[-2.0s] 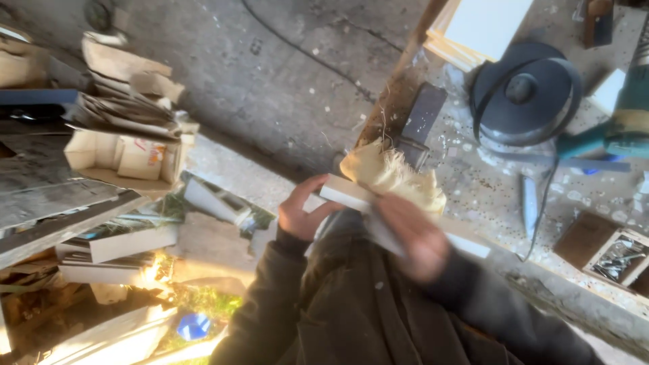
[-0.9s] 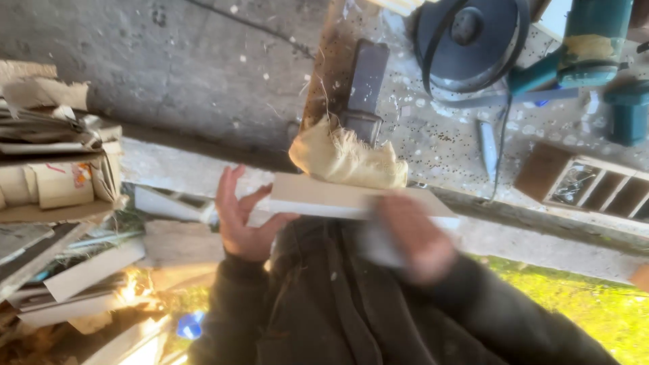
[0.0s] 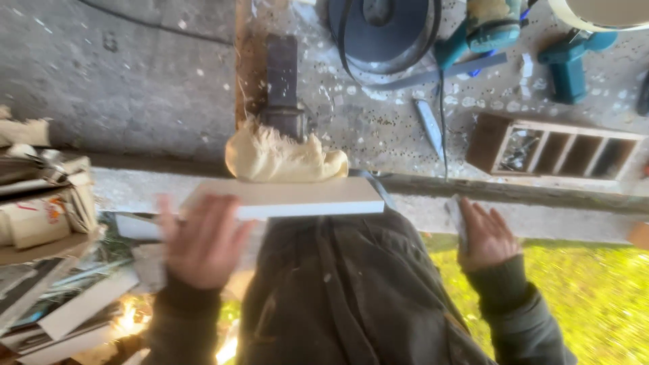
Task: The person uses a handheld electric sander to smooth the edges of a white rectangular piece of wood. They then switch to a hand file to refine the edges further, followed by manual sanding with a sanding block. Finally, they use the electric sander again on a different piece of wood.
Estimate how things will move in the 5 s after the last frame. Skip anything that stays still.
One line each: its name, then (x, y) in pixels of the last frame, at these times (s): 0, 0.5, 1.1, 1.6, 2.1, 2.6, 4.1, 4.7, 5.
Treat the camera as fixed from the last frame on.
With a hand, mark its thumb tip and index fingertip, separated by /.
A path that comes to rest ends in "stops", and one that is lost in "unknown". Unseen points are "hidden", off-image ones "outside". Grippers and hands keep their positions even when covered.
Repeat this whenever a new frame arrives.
grey sandpaper piece: (456, 220) (446, 230) (332, 282) (334, 255) (361, 244) (300, 223) (286, 188) (333, 201) (465, 205)
left hand: (253, 218)/(235, 199) (395, 223)/(398, 197) (239, 214)/(228, 197) (224, 200)/(240, 186) (258, 219)/(259, 214) (248, 201)/(270, 188) (332, 109)/(365, 170) (317, 125)/(357, 168) (312, 138)/(355, 168)
right hand: (471, 226)/(462, 201) (453, 230)/(449, 196) (381, 213)/(376, 193) (381, 210)/(381, 186) (385, 195)/(393, 186) (316, 179)/(335, 172) (311, 156)/(331, 146) (332, 165)/(392, 162) (459, 174)/(534, 183)

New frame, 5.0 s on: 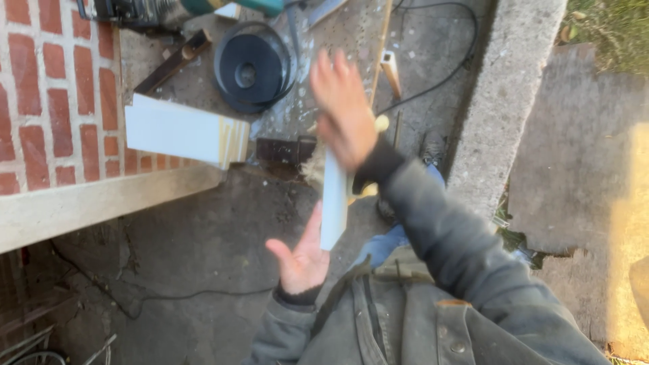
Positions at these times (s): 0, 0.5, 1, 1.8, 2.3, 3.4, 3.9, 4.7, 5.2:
white board with white banded edge: (335, 170) (335, 170) (335, 170) (335, 170) (335, 170) (325, 241) (351, 224) (340, 225) (363, 275)
grey sandpaper piece: (327, 127) (326, 154) (334, 146) (419, 233) (458, 160) (332, 153) stops
metal vise handle: (405, 142) (405, 142) (405, 142) (405, 142) (405, 142) (397, 199) (412, 194) (393, 265) hidden
left hand: (268, 243)/(326, 200) (268, 267)/(322, 231) (265, 266)/(325, 233) (330, 264)/(319, 260) (352, 209)/(338, 201) (350, 269)/(334, 266) (363, 258)/(351, 257) (354, 261)/(337, 258) (381, 280)/(365, 268)
right hand: (327, 119)/(312, 70) (320, 145)/(306, 106) (322, 141)/(305, 107) (404, 247)/(401, 208) (446, 153)/(442, 120) (397, 226)/(386, 217) (405, 248)/(413, 222) (389, 317)/(381, 310) (435, 306)/(424, 289)

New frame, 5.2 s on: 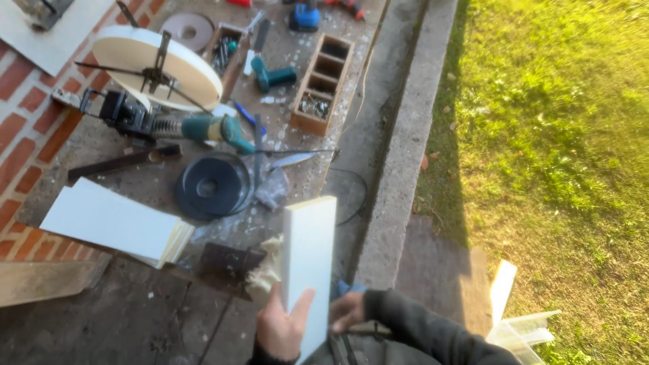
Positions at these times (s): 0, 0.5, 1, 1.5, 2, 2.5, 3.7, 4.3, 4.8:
white board with white banded edge: (307, 269) (302, 199) (320, 100) (366, 21) outside outside outside hidden hidden
left hand: (309, 289)/(295, 279) (296, 201)/(300, 192) (312, 178)/(315, 177) (341, 94)/(351, 99) (382, 29)/(384, 36) outside outside outside (369, 16)/(365, 25)
right hand: (341, 329)/(333, 315) (344, 242)/(326, 234) (357, 119)/(337, 127) (388, 61)/(371, 61) (417, 5)/(409, 3) outside outside outside (349, 27)/(346, 39)

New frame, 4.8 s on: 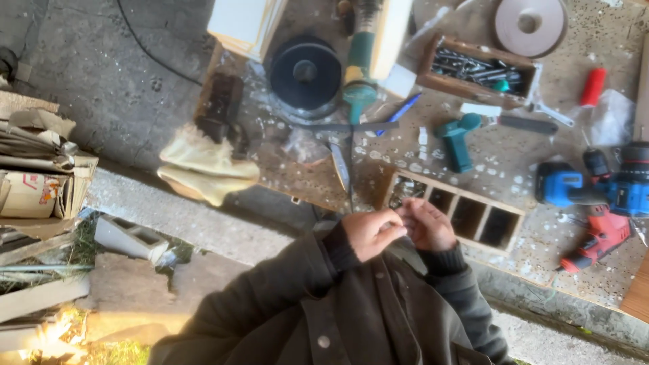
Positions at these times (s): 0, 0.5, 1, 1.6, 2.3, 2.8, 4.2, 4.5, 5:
white board with raw edges: (239, 16) (239, 16) (239, 16) outside (216, 123) (207, 242) (166, 199) stops
metal vise handle: hidden hidden hidden hidden hidden hidden (167, 220) (187, 221) (235, 210)
left hand: (403, 232)/(399, 227) (346, 194)/(343, 192) (259, 80)/(248, 76) (264, 22)/outside (280, 181)/(247, 133) (244, 236)/(220, 200) (194, 224)/(193, 211) (202, 215)/(185, 207) (234, 212)/(240, 209)
right hand: (420, 206)/(407, 202) (369, 188)/(359, 188) (347, 182)/(338, 183) (344, 194)/(339, 190) (279, 202)/(280, 165) (295, 256)/(281, 224) (215, 212)/(216, 195) stops

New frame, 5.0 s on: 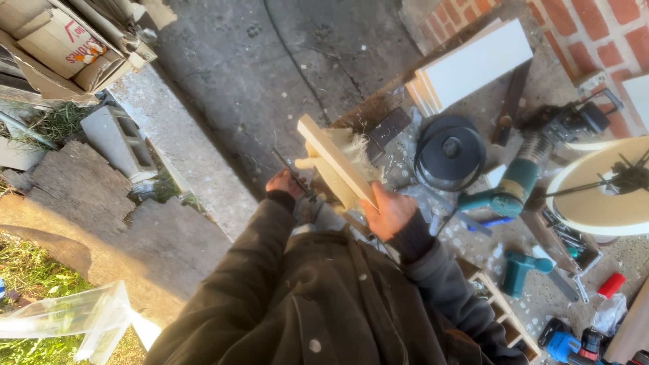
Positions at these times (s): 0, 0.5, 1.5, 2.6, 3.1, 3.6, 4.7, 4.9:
white board with raw edges: (339, 162) (337, 162) (338, 175) (398, 198) stops
teal handheld edge bander with white tape reel: (537, 148) (537, 148) (537, 148) (537, 148) (537, 164) (580, 189) (560, 221) (555, 220)
left hand: (286, 171)/(288, 169) (256, 138)/(278, 153) (321, 208)/(331, 216) (288, 156)/(285, 161) (312, 229)/(309, 231) (416, 275)/(406, 272) (574, 204)/(580, 194) (569, 203)/(574, 194)
right hand: (363, 201)/(372, 185) (360, 200)/(369, 188) (365, 222)/(377, 192) (488, 271)/(490, 263) (465, 190)/(488, 192) (520, 213)/(535, 208) (469, 243)/(471, 237) (486, 253)/(475, 239)

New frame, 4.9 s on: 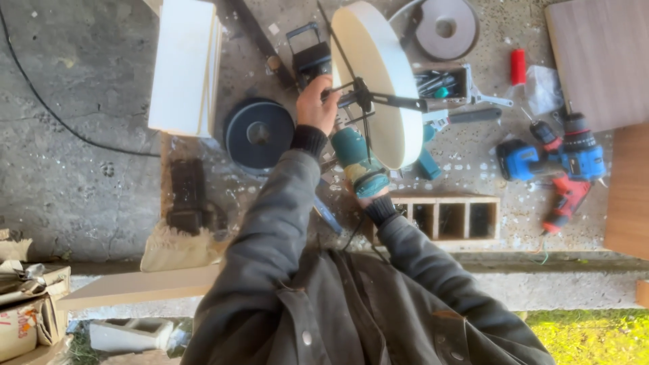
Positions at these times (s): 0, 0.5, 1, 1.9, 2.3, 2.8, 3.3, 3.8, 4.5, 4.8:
teal handheld edge bander with white tape reel: (347, 117) (350, 117) (347, 116) (343, 121) (340, 110) (296, 116) (109, 235) outside (58, 354) (63, 350)
left hand: (339, 92)/(333, 83) (338, 92)/(334, 81) (343, 91)/(334, 81) (332, 76)/(312, 50) (344, 96)/(332, 44) (279, 113)/(239, 29) (2, 296)/outside outside outside (11, 362)/outside
right hand: (372, 167)/(358, 162) (369, 165)/(358, 161) (348, 180)/(352, 168) (363, 171)/(356, 165) (345, 180)/(355, 164) (339, 185)/(346, 163) (225, 241)/(213, 218) (131, 363)/(122, 339) (151, 357)/(140, 339) (138, 362)/(129, 341)

